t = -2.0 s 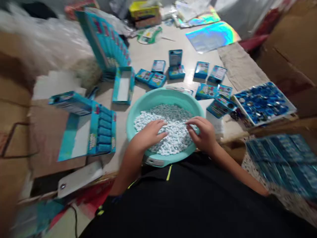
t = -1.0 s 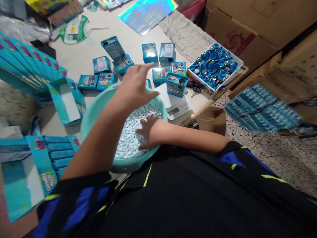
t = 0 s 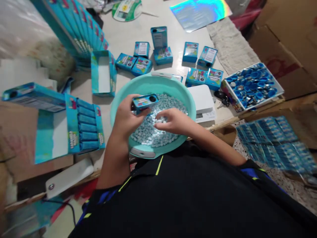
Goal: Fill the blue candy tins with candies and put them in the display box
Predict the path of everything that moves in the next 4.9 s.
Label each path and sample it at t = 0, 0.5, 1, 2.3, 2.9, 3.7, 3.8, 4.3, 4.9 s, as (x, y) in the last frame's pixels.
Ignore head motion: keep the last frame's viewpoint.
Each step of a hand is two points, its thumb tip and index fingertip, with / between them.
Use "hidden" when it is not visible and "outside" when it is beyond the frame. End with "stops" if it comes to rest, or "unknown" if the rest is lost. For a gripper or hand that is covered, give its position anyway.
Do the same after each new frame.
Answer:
blue candy tin: (145, 103) (154, 113) (149, 115) (147, 111) (144, 105) (150, 112) (159, 106) (207, 92) (206, 90)
left hand: (150, 111)/(142, 99) (157, 122)/(155, 109) (157, 122)/(155, 110) (156, 116)/(150, 104) (151, 112)/(142, 99) (155, 123)/(146, 101) (158, 128)/(141, 93) (160, 130)/(157, 122) (156, 119)/(154, 117)
right hand: (155, 127)/(154, 124) (160, 86)/(154, 89) (159, 87)/(156, 99) (148, 111)/(150, 108) (164, 105)/(158, 103) (151, 122)/(150, 107) (160, 110)/(163, 97) (204, 95)/(211, 86) (225, 102)/(223, 102)

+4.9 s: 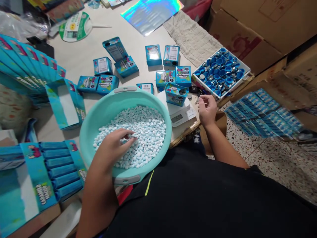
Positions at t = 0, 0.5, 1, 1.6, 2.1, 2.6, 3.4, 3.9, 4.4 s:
blue candy tin: (176, 95) (176, 95) (176, 95) (176, 95) (176, 95) (176, 95) (158, 98) outside outside
left hand: (136, 137)/(134, 135) (135, 135)/(134, 132) (148, 116)/(147, 112) (174, 95)/(176, 93) (135, 114)/(135, 110) (127, 132)/(123, 129) (50, 180)/(49, 173) (9, 199)/outside unknown
right hand: (200, 99)/(199, 99) (199, 99)/(197, 100) (197, 101)/(196, 100) (196, 100)/(193, 99) (197, 101)/(194, 101) (196, 100)/(194, 101) (154, 105)/(146, 75) outside outside

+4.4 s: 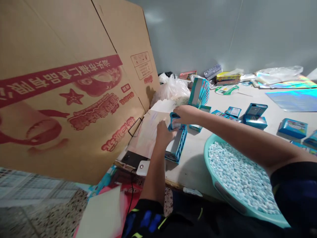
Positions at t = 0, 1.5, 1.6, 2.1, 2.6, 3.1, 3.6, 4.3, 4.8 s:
blue candy tin: (305, 148) (293, 145) (293, 144) (258, 146) (235, 134) (230, 135) (231, 127) (233, 126) (229, 130)
right hand: (172, 123)/(175, 118) (295, 152)/(291, 133) (297, 154)/(292, 133) (276, 148)/(269, 124) (238, 160)/(242, 153) (237, 188)/(235, 173) (225, 145)/(226, 141) (223, 176)/(217, 158) (253, 207)/(231, 169)

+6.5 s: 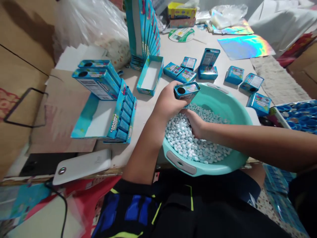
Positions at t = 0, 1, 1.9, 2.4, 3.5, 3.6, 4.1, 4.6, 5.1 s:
blue candy tin: (187, 93) (197, 113) (197, 112) (197, 111) (196, 111) stops
left hand: (188, 103)/(186, 90) (192, 118)/(197, 103) (199, 123)/(204, 112) (200, 121)/(204, 109) (201, 121)/(206, 110) (200, 121)/(206, 109) (200, 120)/(205, 107) (199, 120)/(205, 109) (198, 119)/(198, 110)
right hand: (171, 113)/(166, 121) (219, 70)/(200, 69) (221, 74)/(206, 72) (230, 69)/(218, 79) (235, 67)/(217, 81) (234, 67)/(215, 82) (219, 70)/(200, 86) (220, 73)/(203, 88) (206, 82)/(191, 95)

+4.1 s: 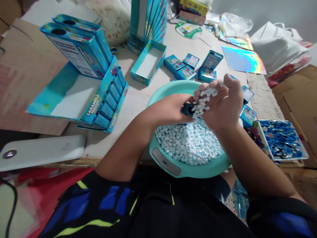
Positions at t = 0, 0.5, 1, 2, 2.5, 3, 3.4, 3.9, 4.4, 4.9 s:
blue candy tin: (188, 110) (188, 110) (190, 108) (185, 96) (185, 98) (188, 84) (182, 78) (185, 84) (186, 89) (185, 101)
left hand: (193, 121)/(200, 109) (192, 121)/(199, 110) (191, 120)/(192, 111) (191, 104)/(192, 98) (192, 104)/(194, 100) (189, 93)/(190, 84) (186, 83)/(184, 70) (186, 90)/(187, 76) (186, 96)/(189, 82) (187, 109)/(189, 104)
right hand: (224, 70)/(200, 85) (226, 73)/(203, 87) (210, 79)/(190, 91) (194, 94)/(188, 96) (190, 97)/(185, 95) (196, 101)/(183, 100) (167, 155)/(159, 125) (182, 162)/(162, 132) (179, 146)/(166, 137) (198, 95)/(196, 93)

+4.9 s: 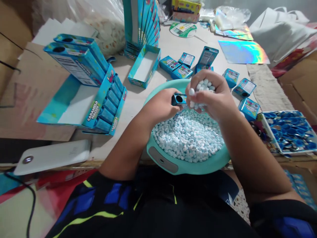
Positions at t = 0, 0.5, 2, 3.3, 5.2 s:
blue candy tin: (180, 100) (182, 105) (183, 95) (181, 94) (182, 97)
left hand: (183, 108)/(184, 102) (189, 117)/(191, 110) (186, 103)/(186, 94) (186, 102)/(188, 92) (183, 104)/(185, 97)
right hand: (187, 93)/(187, 90) (176, 85)/(182, 68) (200, 79)/(194, 75) (190, 88)/(187, 79) (184, 95)/(189, 74)

